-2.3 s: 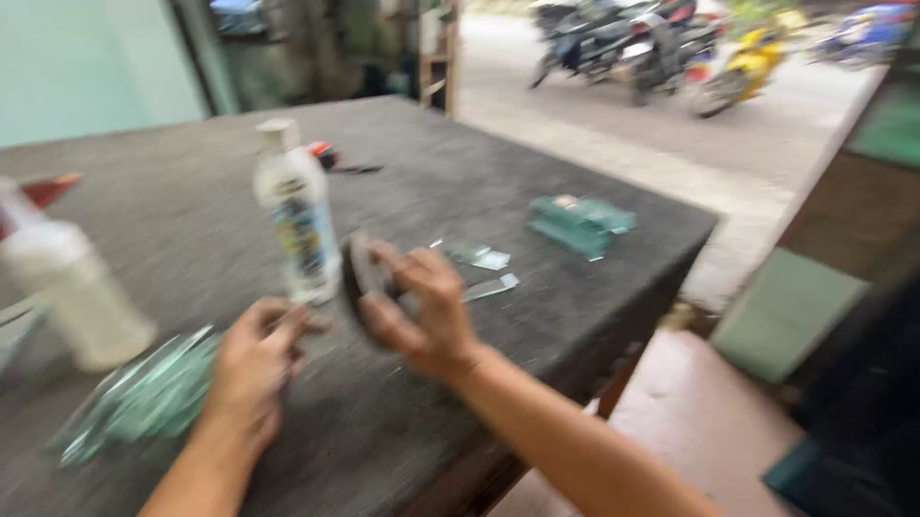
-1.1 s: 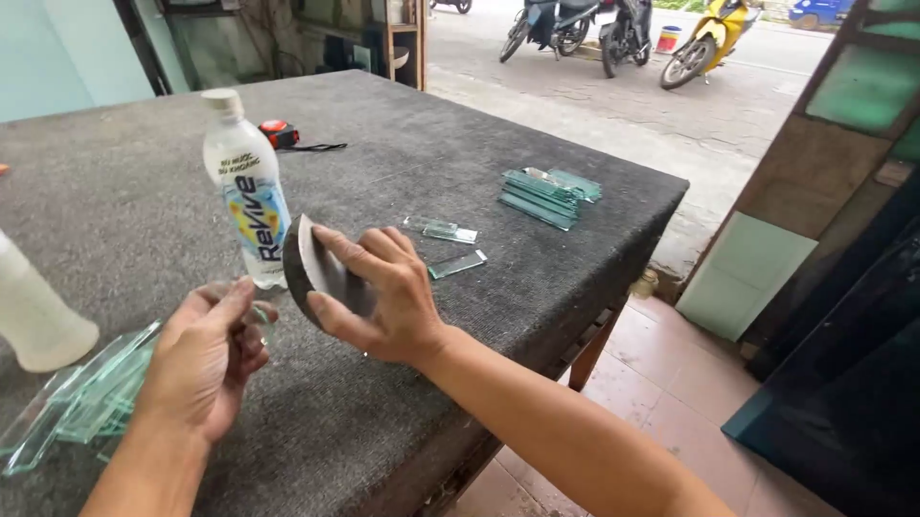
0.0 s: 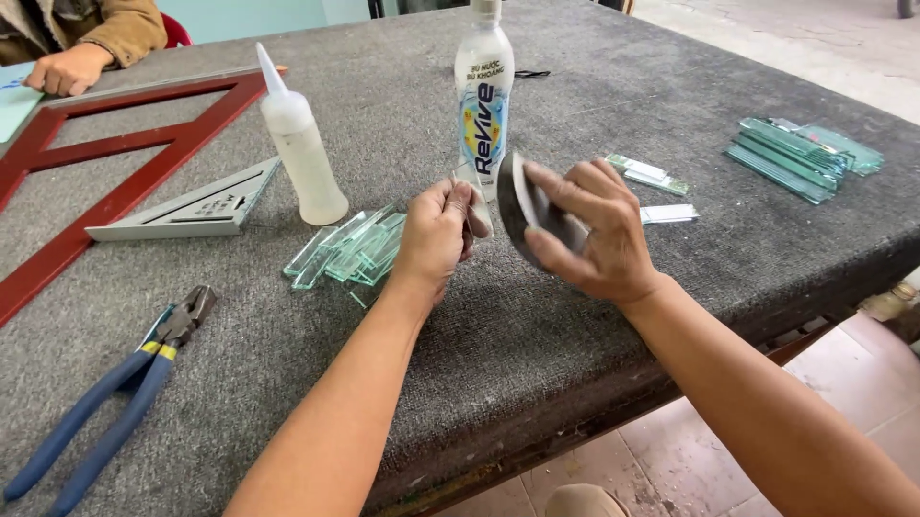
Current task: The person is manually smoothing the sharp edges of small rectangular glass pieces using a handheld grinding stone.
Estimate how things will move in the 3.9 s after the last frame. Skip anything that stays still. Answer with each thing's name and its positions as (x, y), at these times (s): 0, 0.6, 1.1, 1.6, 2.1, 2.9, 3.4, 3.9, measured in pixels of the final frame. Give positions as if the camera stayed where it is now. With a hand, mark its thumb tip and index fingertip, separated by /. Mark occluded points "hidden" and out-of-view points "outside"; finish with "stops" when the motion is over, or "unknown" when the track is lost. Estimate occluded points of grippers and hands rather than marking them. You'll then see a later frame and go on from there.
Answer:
half-round grey grinding stone: (526, 211) (515, 220) (663, 154) (605, 205) (541, 235) (899, 385) (871, 491) (826, 487)
Revive plastic bottle: (484, 101) (484, 101) (484, 101) (484, 101) (484, 101) (605, 127) (831, 512) (787, 480)
left hand: (465, 182)/(483, 206) (465, 186)/(478, 209) (416, 161)/(433, 179) (376, 202)/(371, 206) (464, 134)/(399, 108) (625, 181)/(585, 141) outside/(784, 491) (757, 503)/(768, 447)
right hand: (529, 234)/(528, 175) (514, 252)/(511, 186) (696, 145)/(674, 111) (608, 205)/(620, 154) (527, 253)/(546, 221) outside/(918, 344) outside/(865, 458) (874, 490)/(837, 470)

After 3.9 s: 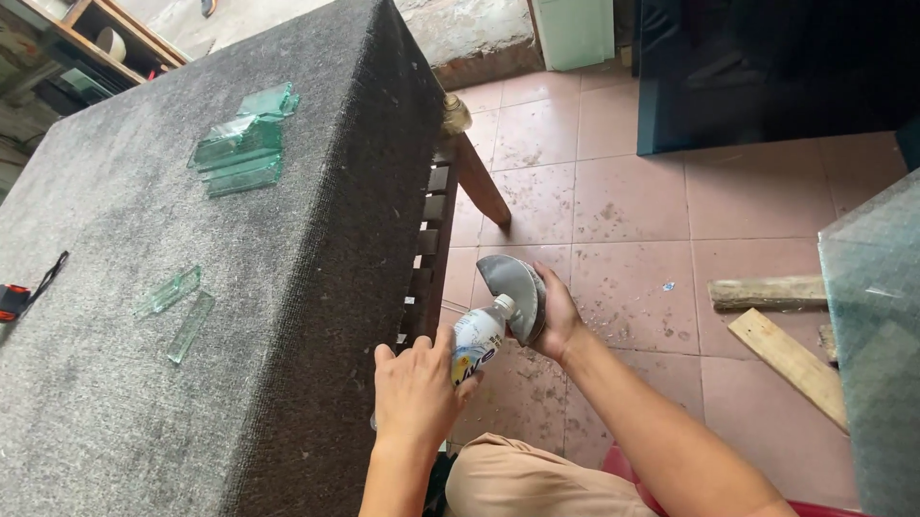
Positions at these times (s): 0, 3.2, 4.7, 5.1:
half-round grey grinding stone: (515, 293) (482, 250) outside (23, 458)
Revive plastic bottle: (471, 345) outside stops
small rectangular glass piece: (190, 327) (81, 455) outside outside
left hand: (479, 376)/(447, 338) (99, 450)/(103, 453) (9, 510)/(39, 505) (17, 510)/(29, 510)
right hand: (532, 261)/(506, 279) (471, 215)/(474, 240) outside outside

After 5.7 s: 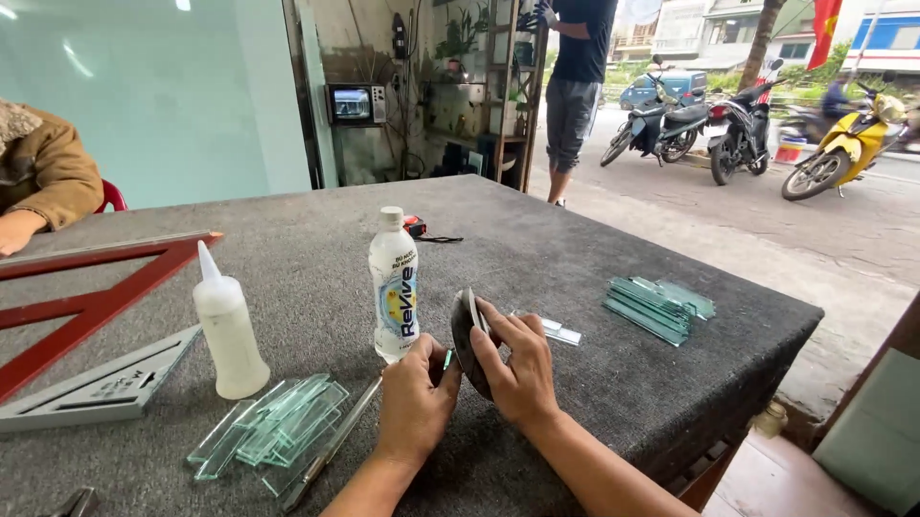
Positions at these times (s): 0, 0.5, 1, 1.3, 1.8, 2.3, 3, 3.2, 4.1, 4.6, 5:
half-round grey grinding stone: (470, 340) (478, 339) (468, 341) (474, 339) (456, 357) (466, 347) (473, 350) (459, 371) (465, 355) (474, 346) (501, 341)
small rectangular glass piece: (448, 356) (445, 350) (444, 354) (447, 350) (434, 361) (439, 354) (439, 354) (432, 366) (432, 361) (442, 368) (449, 359)
left hand: (465, 359)/(449, 375) (449, 352)/(445, 363) (454, 355)/(448, 365) (450, 356)/(446, 365) (452, 360)/(448, 367) (446, 360)/(441, 368) (441, 358)/(436, 362) (437, 364)/(434, 363) (430, 362)/(432, 366) (429, 378)/(438, 377) (446, 364)/(431, 373)
right hand: (478, 331)/(477, 298) (478, 328)/(481, 301) (469, 331)/(471, 304) (477, 322)/(477, 297) (463, 349)/(464, 309) (471, 338)/(474, 305) (472, 343)/(470, 313) (466, 355)/(459, 326) (462, 346)/(459, 323) (473, 341)/(472, 344) (504, 317)/(503, 308)

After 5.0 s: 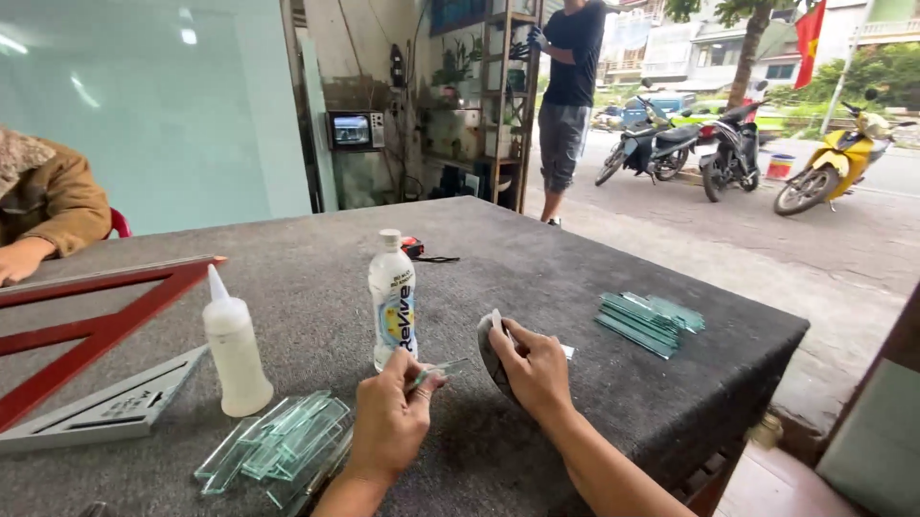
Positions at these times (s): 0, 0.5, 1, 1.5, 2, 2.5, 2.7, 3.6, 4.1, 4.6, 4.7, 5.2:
half-round grey grinding stone: (493, 353) (489, 352) (461, 360) (462, 364) (463, 347) (482, 343) (476, 346) (470, 348) (493, 343) (483, 345) (481, 347) (470, 343)
small rectangular glass piece: (443, 371) (435, 404) (431, 364) (445, 385) (441, 370) (423, 372) (423, 366) (444, 363) (446, 371) (433, 357) (436, 358) (445, 378)
left hand: (440, 376)/(425, 384) (427, 409)/(424, 402) (442, 364)/(439, 366) (459, 380)/(457, 371) (457, 381)/(451, 375) (413, 354)/(438, 358) (430, 364)/(444, 368) (450, 379)/(452, 365) (459, 379)/(456, 379) (443, 365)/(445, 361) (445, 366)/(449, 361) (458, 372)/(457, 388)
right hand: (494, 330)/(495, 322) (482, 340)/(496, 322) (463, 357)/(468, 319) (463, 351)/(472, 317) (460, 360)/(465, 321) (479, 336)/(492, 309) (476, 341)/(486, 309) (458, 359)/(464, 323) (490, 329)/(495, 303) (482, 340)/(492, 307) (480, 343)/(489, 308) (472, 343)/(480, 311)

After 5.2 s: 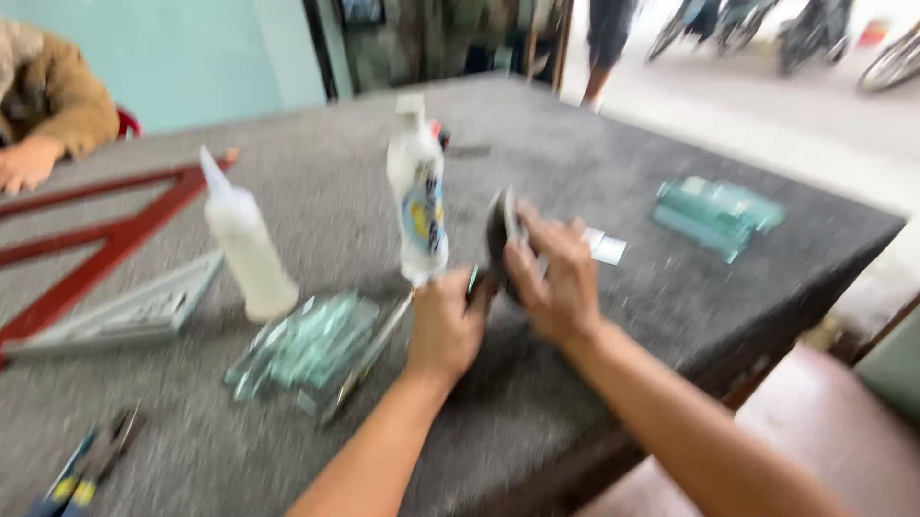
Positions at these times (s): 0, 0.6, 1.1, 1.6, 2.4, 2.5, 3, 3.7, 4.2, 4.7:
half-round grey grinding stone: (505, 244) (480, 263) (476, 280) (501, 256) (476, 270) (485, 260) (532, 243) (487, 269) (522, 257) (497, 260)
small rectangular glass piece: (476, 283) (459, 283) (456, 291) (469, 278) (445, 289) (452, 286) (468, 274) (461, 284) (473, 267) (459, 280)
left hand: (490, 277)/(489, 294) (484, 291)/(483, 303) (478, 289)/(475, 297) (480, 280)/(480, 297) (467, 287)/(471, 295) (472, 287)/(477, 297) (462, 273)/(473, 271) (466, 280)/(477, 284) (471, 267)/(481, 267) (471, 287)/(469, 284)
right hand: (507, 245)/(517, 207) (494, 263)/(491, 219) (489, 273)/(487, 235) (498, 258)/(497, 222) (483, 288)/(486, 242) (489, 269)/(495, 234) (530, 219)/(527, 209) (502, 269)/(488, 243) (516, 234)/(514, 229) (497, 275)/(503, 226)

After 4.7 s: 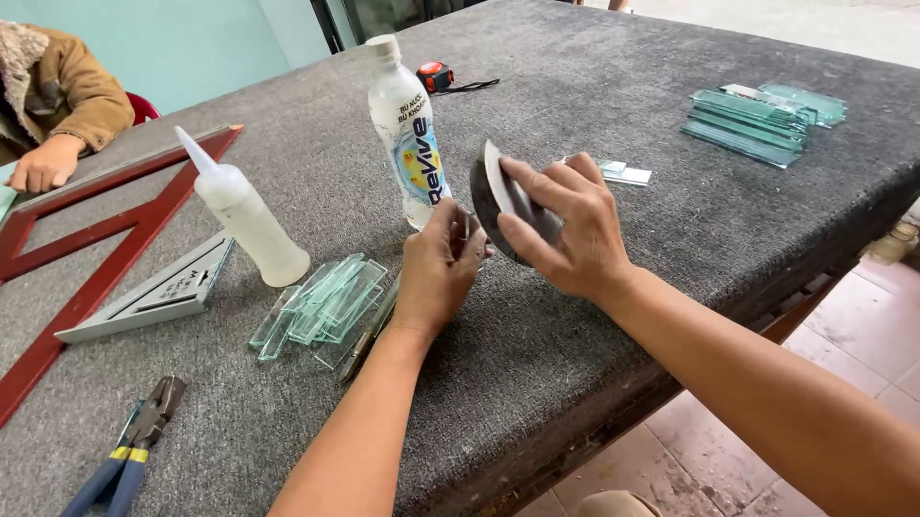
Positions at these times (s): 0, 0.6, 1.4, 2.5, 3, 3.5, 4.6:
half-round grey grinding stone: (500, 203) (515, 195) (496, 207) (512, 201) (511, 191) stops
small rectangular glass piece: (466, 228) (473, 238) (464, 229) (469, 233) hidden hidden (439, 249)
left hand: (479, 235)/(476, 231) (483, 239)/(479, 242) (481, 232)/(494, 243) (479, 226)/(476, 227) (478, 242)/(475, 244) (484, 239)/(474, 239) (414, 200)/(452, 233)
right hand: (502, 220)/(504, 164) (515, 182)/(519, 154) (495, 222)/(498, 166) (526, 202)/(519, 151) (505, 205)/(513, 154) (519, 195)/(520, 144) (523, 196)/(517, 143)

